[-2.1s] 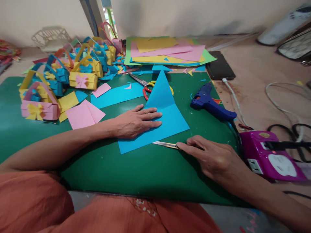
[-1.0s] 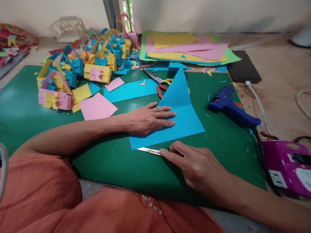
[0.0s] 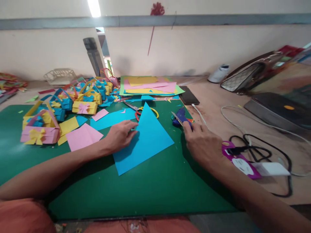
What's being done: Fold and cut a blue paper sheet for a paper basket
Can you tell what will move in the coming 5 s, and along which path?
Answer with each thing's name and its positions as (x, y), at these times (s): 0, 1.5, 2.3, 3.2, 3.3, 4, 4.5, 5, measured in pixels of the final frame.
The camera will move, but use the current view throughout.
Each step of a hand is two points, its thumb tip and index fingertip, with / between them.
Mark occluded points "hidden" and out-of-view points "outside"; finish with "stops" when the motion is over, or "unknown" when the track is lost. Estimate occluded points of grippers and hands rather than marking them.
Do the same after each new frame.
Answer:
large blue paper sheet: (147, 138) (147, 138) (148, 139) (141, 127) (141, 127) (138, 124) (159, 112) (152, 133)
blue paper offcut strip: (121, 151) (117, 110) (115, 118) stops
metal utility knife: (181, 123) (191, 133) stops
left hand: (137, 133)/(139, 129) (109, 106)/(110, 99) (136, 135)/(142, 133) (131, 119)/(130, 121) (132, 122)/(131, 122) (129, 125)/(133, 121) (144, 138)/(146, 137) (137, 132)/(151, 133)
right hand: (188, 130)/(183, 125) (172, 139)/(164, 129) (173, 139)/(164, 130) (169, 145)/(172, 122) (170, 146)/(174, 121) (167, 138)/(164, 133) (167, 139)/(163, 131) (162, 146)/(157, 139)

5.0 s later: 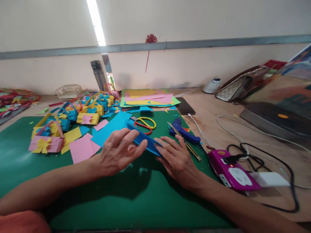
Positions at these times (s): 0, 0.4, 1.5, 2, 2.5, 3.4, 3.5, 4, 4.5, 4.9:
large blue paper sheet: (145, 140) (148, 134) (147, 171) (150, 179) (144, 153) (143, 149) (144, 149) (142, 149) (149, 162) (148, 163)
left hand: (133, 140)/(145, 141) (132, 147)/(131, 151) (120, 193)/(121, 203) (131, 185)/(126, 176) (127, 150)/(121, 150) (125, 142)/(124, 132) (125, 145)/(123, 133) (123, 144)/(120, 133) (126, 155)/(127, 137) (127, 154)/(126, 135)
right hand: (157, 154)/(152, 147) (167, 145)/(163, 131) (161, 164)/(158, 157) (150, 180)/(138, 169) unknown

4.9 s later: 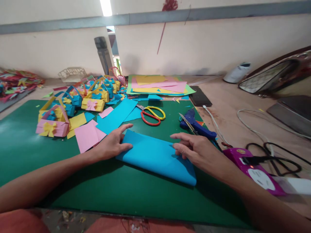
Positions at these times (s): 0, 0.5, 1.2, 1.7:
large blue paper sheet: (155, 156) (160, 159) (160, 162) (161, 163)
left hand: (133, 144)/(132, 125) (133, 145)/(133, 125) (138, 155)/(142, 140) (154, 176)/(157, 153)
right hand: (173, 142)/(167, 137) (167, 147)/(165, 147) stops

